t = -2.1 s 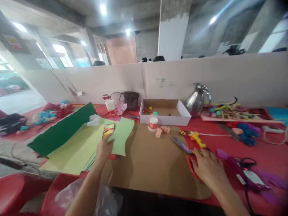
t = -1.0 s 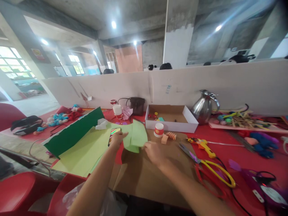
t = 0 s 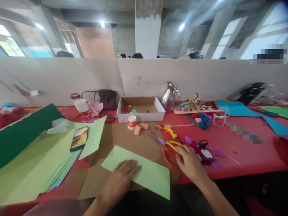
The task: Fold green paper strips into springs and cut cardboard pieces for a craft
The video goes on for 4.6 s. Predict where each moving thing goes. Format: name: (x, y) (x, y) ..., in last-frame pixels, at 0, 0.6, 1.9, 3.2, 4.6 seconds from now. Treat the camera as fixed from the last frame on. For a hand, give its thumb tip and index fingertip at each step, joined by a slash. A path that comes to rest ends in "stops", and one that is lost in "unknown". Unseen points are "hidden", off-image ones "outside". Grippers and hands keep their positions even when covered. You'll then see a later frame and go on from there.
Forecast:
light green paper strip: (139, 170) (138, 168) (136, 154) stops
yellow and red scissors bunch: (167, 147) (166, 150) (154, 112) stops
left hand: (128, 175)/(141, 167) (140, 183)/(143, 166) (136, 165)/(140, 159) (115, 161)/(111, 166) (110, 154)/(108, 156)
right hand: (178, 157)/(173, 149) (173, 155)/(170, 147) (157, 160)/(152, 160) (155, 154)/(158, 155) (158, 145)/(161, 146)

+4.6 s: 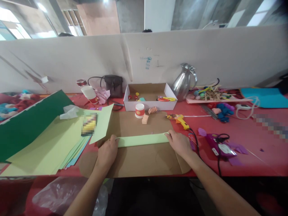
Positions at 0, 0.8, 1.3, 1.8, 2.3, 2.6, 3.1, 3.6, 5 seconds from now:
left hand: (117, 140)/(115, 142) (114, 141)/(114, 142) (115, 146)/(114, 149) (116, 144)/(114, 148) (115, 146)/(113, 150) (114, 146)/(115, 146) (132, 155)/(135, 145) (132, 142)/(134, 145) (127, 144)/(130, 140)
right hand: (167, 134)/(170, 136) (172, 137)/(173, 138) (173, 140)/(172, 142) (170, 138)/(171, 139) (170, 139)/(168, 139) (171, 140)/(166, 140) (169, 147)/(162, 140) (161, 138)/(161, 140) (166, 140)/(163, 140)

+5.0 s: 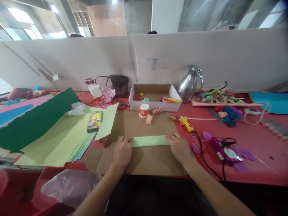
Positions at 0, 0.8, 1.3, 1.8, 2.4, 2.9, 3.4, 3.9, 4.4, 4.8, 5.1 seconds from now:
light green paper strip: (148, 141) (147, 142) (146, 141) (146, 141) (146, 142) (144, 143) (144, 141) (144, 140) (143, 140) (141, 141) (143, 142)
left hand: (130, 142)/(133, 139) (130, 144)/(139, 139) (136, 142)/(142, 136) (144, 143)/(146, 138) (145, 144)/(145, 140) (138, 148)/(143, 142) (137, 144)/(138, 145) (136, 139)/(134, 140) (129, 140)/(126, 142) (126, 140)/(124, 140) (125, 142)/(125, 141)
right hand: (170, 140)/(167, 141) (172, 142)/(161, 138) (169, 142)/(157, 137) (159, 143)/(155, 138) (159, 144)/(154, 139) (163, 146)/(158, 143) (165, 144)/(162, 142) (165, 136)/(165, 137) (165, 137)/(167, 137) (165, 138)/(166, 139) (167, 138)/(168, 140)

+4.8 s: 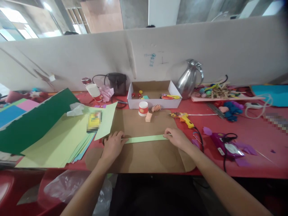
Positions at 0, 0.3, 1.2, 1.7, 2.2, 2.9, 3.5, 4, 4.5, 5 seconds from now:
light green paper strip: (141, 139) (143, 140) (149, 141) (141, 138) (141, 137) (144, 138) (140, 138) stops
yellow hot glue gun: (184, 118) (184, 118) (184, 118) (184, 118) (184, 118) (184, 118) (184, 117) (191, 117) (182, 133) (181, 132)
left hand: (126, 139)/(124, 139) (125, 141)/(125, 140) (125, 147)/(130, 146) (115, 150)/(122, 145) (122, 143)/(127, 144) (148, 138)/(155, 136) (154, 135)/(154, 137) (153, 134)/(155, 135) stops
right hand: (165, 135)/(166, 136) (167, 136)/(168, 138) (172, 132)/(172, 134) (167, 135)/(161, 135) (168, 136)/(160, 135) (172, 135)/(162, 134) (183, 123)/(185, 120) (190, 126)/(186, 119) (181, 140)/(181, 134) (180, 138)/(180, 134)

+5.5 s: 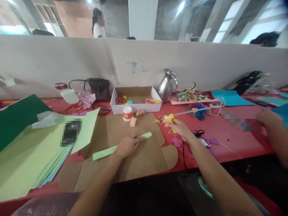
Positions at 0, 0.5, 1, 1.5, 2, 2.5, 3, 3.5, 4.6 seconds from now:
light green paper strip: (124, 145) (124, 146) (124, 146) (129, 144) (130, 143) (130, 141) (125, 141) (136, 128) (125, 143)
left hand: (139, 141)/(145, 138) (140, 142)/(145, 138) (140, 142)/(146, 138) (141, 140)/(145, 141) (114, 154)/(118, 153) (108, 156)/(110, 154) (105, 155)/(108, 148) (127, 150)/(128, 152) (122, 147)/(126, 146)
right hand: (167, 123)/(167, 125) (158, 141)/(149, 137) (159, 140)/(150, 134) (151, 141)/(144, 137) (148, 142)/(144, 138) (155, 130)/(152, 129) (133, 139)/(131, 141) (135, 132)/(134, 129) (144, 141)/(142, 141)

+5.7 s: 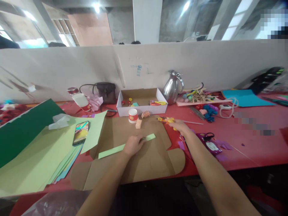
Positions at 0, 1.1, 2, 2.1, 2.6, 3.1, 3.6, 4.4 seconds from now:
yellow hot glue gun: (171, 122) (167, 135) (169, 128) (172, 121) stops
left hand: (145, 140)/(146, 139) (145, 139)/(145, 140) (147, 141)/(151, 138) (147, 142)/(151, 139) (145, 142)/(150, 140) (145, 142)/(148, 143) (142, 149)/(148, 148) (112, 158)/(113, 151)
right hand: (169, 125)/(169, 124) (166, 139)/(166, 138) (167, 132)/(169, 131) (169, 125)/(171, 128) (172, 122)/(173, 120) (162, 140)/(155, 138) (150, 147)/(145, 142) (144, 150)/(142, 149)

